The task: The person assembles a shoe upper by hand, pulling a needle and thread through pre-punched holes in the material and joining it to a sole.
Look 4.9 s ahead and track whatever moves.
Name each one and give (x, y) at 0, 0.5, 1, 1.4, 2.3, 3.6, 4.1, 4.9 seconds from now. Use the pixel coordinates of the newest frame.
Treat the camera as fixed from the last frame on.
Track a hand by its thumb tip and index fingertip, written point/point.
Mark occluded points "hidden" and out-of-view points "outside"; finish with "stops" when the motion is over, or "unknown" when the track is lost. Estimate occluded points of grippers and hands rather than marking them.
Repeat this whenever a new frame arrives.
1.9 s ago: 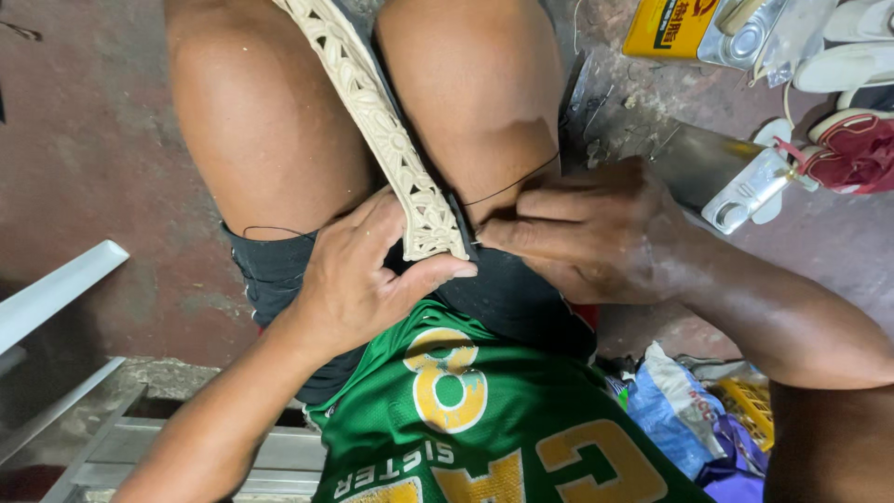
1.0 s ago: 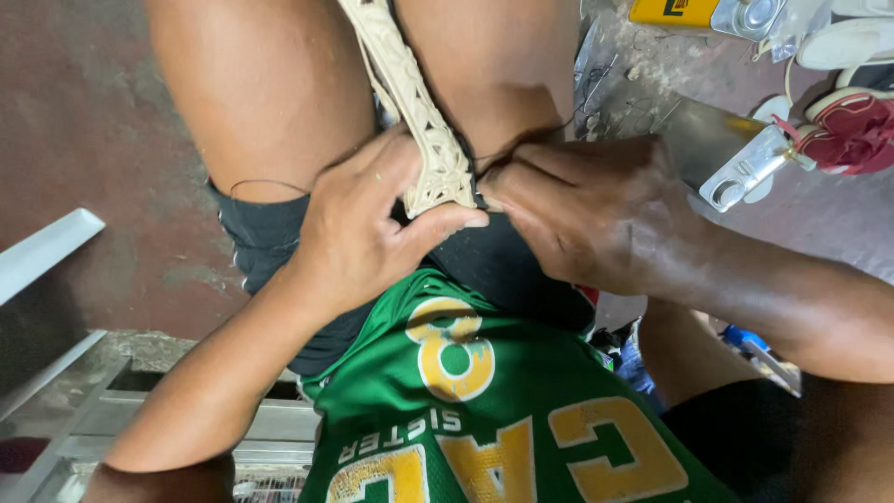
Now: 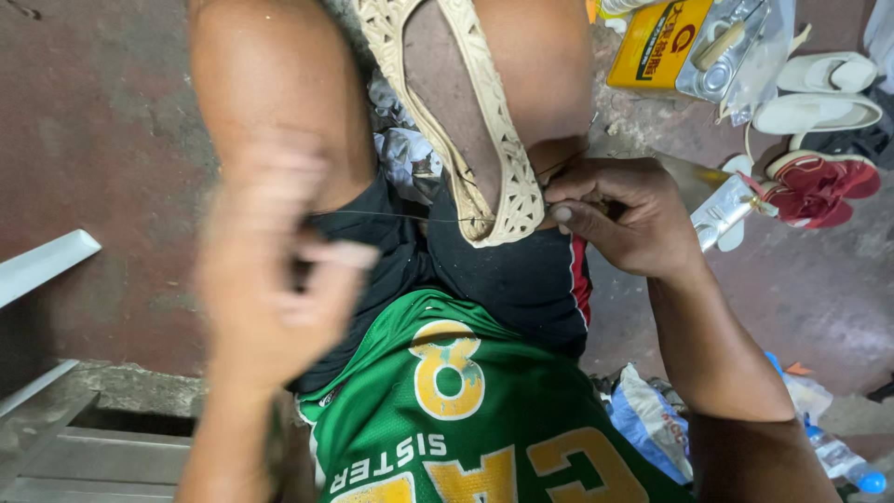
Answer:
cream cut-out flat shoe with black sole: (458, 109) (453, 114) (446, 232) (439, 245) (438, 246) (437, 247) (463, 270) (471, 282)
stitching awl with hooked needle: (550, 221) (545, 224) (521, 286) (507, 312) (502, 330) (505, 321) (507, 330) (544, 332)
black sewing thread: (405, 217) (431, 235) (537, 179) (493, 171) (483, 171) (472, 171) (496, 175) (512, 182)
left hand: (329, 245)/(292, 180) (362, 189)/(389, 213) (461, 289)/(473, 288) (458, 315)/(467, 312) (461, 331)/(460, 323) (461, 329)/(464, 308) (480, 345)/(482, 323) (478, 341)/(475, 322)
right hand: (558, 213)/(553, 204) (559, 223)/(540, 210) (556, 295)/(535, 282) (537, 327)/(519, 306) (526, 338)/(511, 323) (547, 333)/(513, 308) (535, 344)/(514, 333) (524, 339)/(520, 333)

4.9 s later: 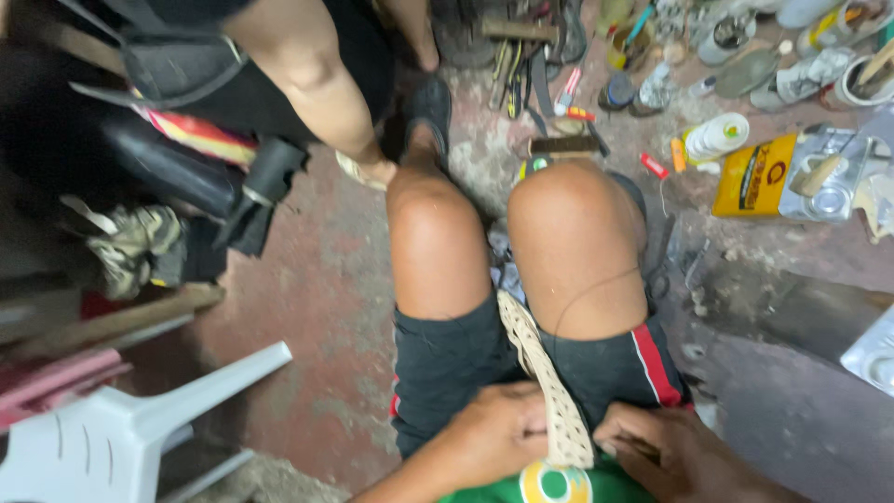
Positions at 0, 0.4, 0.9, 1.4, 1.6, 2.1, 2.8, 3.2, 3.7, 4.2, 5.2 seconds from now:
cream cut-out flat shoe with black sole: (548, 380) (541, 351) (539, 352) (530, 361) (534, 370) (536, 370) (532, 357) (531, 359) (535, 356) (537, 336) (535, 335)
stitching awl with hooked needle: (629, 444) (625, 426) (625, 412) (610, 422) (626, 431) (627, 435) (584, 418) (591, 425) hidden hidden (574, 415)
black sewing thread: (580, 296) (584, 281) (574, 272) (569, 278) (571, 282) (573, 283) (570, 270) (558, 272) (556, 280) (599, 421) (550, 411)
left hand: (553, 437)/(551, 418) (349, 379)/(344, 381) (504, 413)/(497, 404) (522, 404)/(536, 399) (542, 419)/(553, 417) (540, 423)/(551, 420) (535, 419)/(547, 416) (540, 424)/(550, 415) (574, 452)/(553, 388) (574, 426)/(556, 360) (526, 376)/(527, 361)
right hand: (607, 448)/(604, 443) (618, 432)/(613, 429) (615, 417)/(607, 416) (601, 426)/(588, 421) (605, 434)/(589, 423) (605, 438)/(589, 428) (603, 434)/(599, 422) (597, 437)/(612, 430) (596, 434)/(655, 433) (631, 434)/(694, 430) (572, 423)/(566, 389)

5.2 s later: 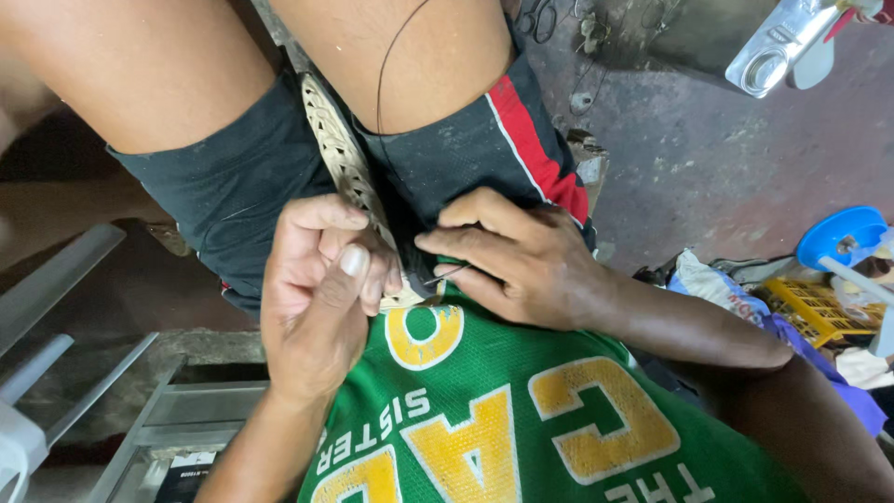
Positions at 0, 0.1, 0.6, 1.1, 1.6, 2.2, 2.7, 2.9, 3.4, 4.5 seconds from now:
cream cut-out flat shoe with black sole: (360, 189) (366, 196) (370, 195) (367, 208) (367, 194) (355, 185) (383, 207) (394, 201) (379, 178) (400, 159)
stitching awl with hooked needle: (450, 272) (443, 281) (491, 248) (538, 261) (498, 264) (500, 284) (534, 254) (496, 252) (528, 248) (512, 268)
black sewing thread: (412, 284) (418, 291) (401, 281) (444, 280) (467, 330) (462, 309) (463, 268) (359, 290) (421, 288) (368, 295)
left hand: (359, 254)/(360, 231) (344, 255)/(351, 232) (329, 268)/(326, 236) (322, 269)/(314, 234) (473, 339)/(430, 196) (471, 319)/(408, 165) (360, 273)/(337, 239) (383, 271)/(364, 233) (454, 297)/(447, 267) (293, 280)/(238, 324)
right hand: (450, 282)/(433, 245) (444, 281)/(435, 257) (470, 257)/(431, 215) (493, 304)/(497, 305) (477, 247)/(488, 244) (533, 277)/(507, 233) (508, 280)/(469, 214) (463, 313)/(447, 202) (484, 313)/(469, 217) (455, 302)/(449, 225)

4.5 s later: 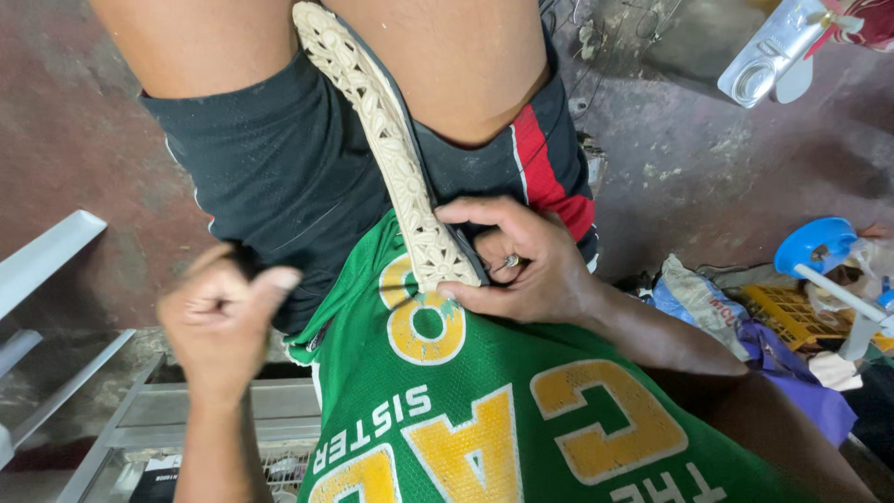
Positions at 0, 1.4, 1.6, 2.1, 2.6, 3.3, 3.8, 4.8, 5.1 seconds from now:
cream cut-out flat shoe with black sole: (397, 151) (384, 173) (383, 176) (385, 172) (382, 178) (378, 179) (382, 185) (365, 180) (362, 180)
stitching awl with hooked needle: (510, 261) (506, 264) (505, 266) (497, 267) (490, 268) (538, 202) (534, 211) (458, 295) (457, 294)
black sewing thread: (363, 291) (381, 279) (383, 279) (383, 287) (359, 279) (384, 287) hidden hidden hidden
left hand: (285, 275)/(228, 320) (427, 283)/(422, 248) (434, 289)/(439, 265) (433, 287)/(447, 272) (413, 264)/(382, 274) (438, 290)/(437, 269) (428, 294)/(434, 273) (398, 299)/(402, 255) (404, 299)/(405, 257)
right hand: (452, 296)/(446, 218) (456, 308)/(446, 198) (464, 314)/(453, 194) (503, 335)/(479, 191) (476, 301)/(500, 272) (526, 225)/(530, 252) (496, 228)/(521, 253) (481, 296)/(444, 277) (484, 294)/(442, 274)

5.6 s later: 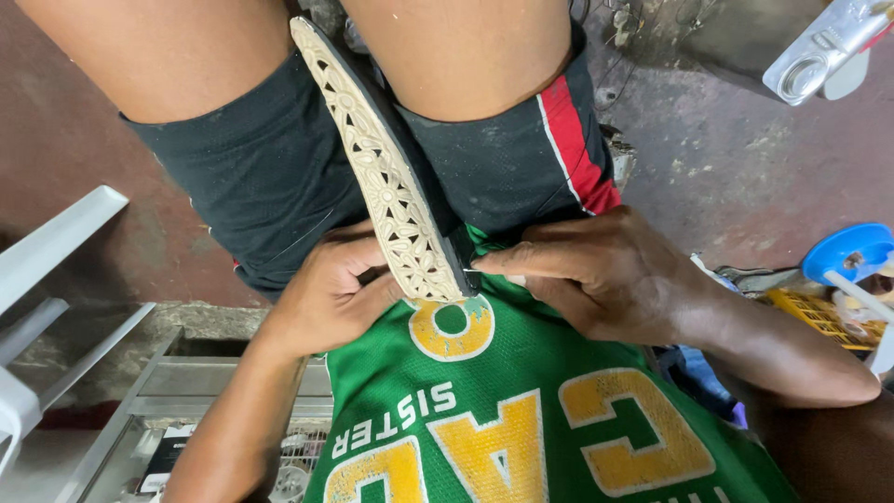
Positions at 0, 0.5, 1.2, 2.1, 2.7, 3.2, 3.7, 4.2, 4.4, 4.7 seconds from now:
cream cut-out flat shoe with black sole: (388, 168) (387, 173) (393, 169) (444, 137) (421, 143) (415, 168) (401, 157) (402, 147) (406, 147) (410, 151)
stitching awl with hooked needle: (478, 270) (475, 279) (469, 270) hidden hidden hidden (471, 246) (477, 240) (485, 241) hidden
left hand: (411, 282)/(433, 256) (434, 293)/(438, 263) (434, 290)/(440, 257) (359, 255)/(359, 246) (441, 251)/(436, 224) (358, 239)/(385, 234) (416, 259)/(430, 240) (423, 258)/(436, 237) (430, 261)/(444, 241) (430, 258)/(446, 241)
right hand: (530, 280)/(483, 257) (517, 284)/(483, 268) (509, 288)/(487, 263) (519, 220)/(512, 208) (533, 180)/(535, 174) (512, 247)/(503, 246) (503, 253)/(483, 239) (502, 257)/(499, 240) (494, 257)/(512, 247) (497, 258)/(553, 242)

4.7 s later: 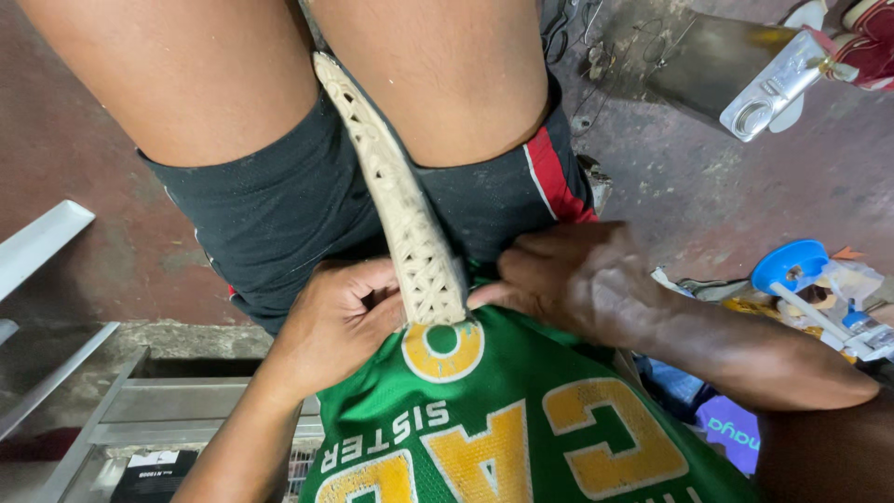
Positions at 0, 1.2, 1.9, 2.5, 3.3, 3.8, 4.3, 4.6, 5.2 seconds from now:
cream cut-out flat shoe with black sole: (397, 193) (373, 167) (369, 175) (380, 170) (375, 166) (377, 166) (377, 163) (379, 170) (405, 199)
stitching awl with hooked needle: hidden hidden (597, 241) (611, 231) (544, 268) (524, 280) (506, 290) (497, 295) (500, 278)
black sewing thread: hidden (504, 286) (492, 281) (511, 280) (451, 310) (490, 318) (487, 307) (490, 307) hidden
left hand: (415, 299)/(431, 281) (485, 291)/(480, 268) (437, 312)/(434, 285) (483, 325)/(508, 251) (497, 323)/(489, 228) (490, 327)/(481, 217) (490, 317)/(473, 180) (494, 315)/(476, 178) (386, 300)/(377, 285)
right hand: (482, 300)/(535, 285) (511, 307)/(579, 283) (552, 280)/(582, 276) (560, 283)/(576, 273) (488, 306)/(499, 286) (670, 110)/(679, 89) (551, 277)/(534, 231) (513, 290)/(494, 242) (454, 335)/(451, 235)

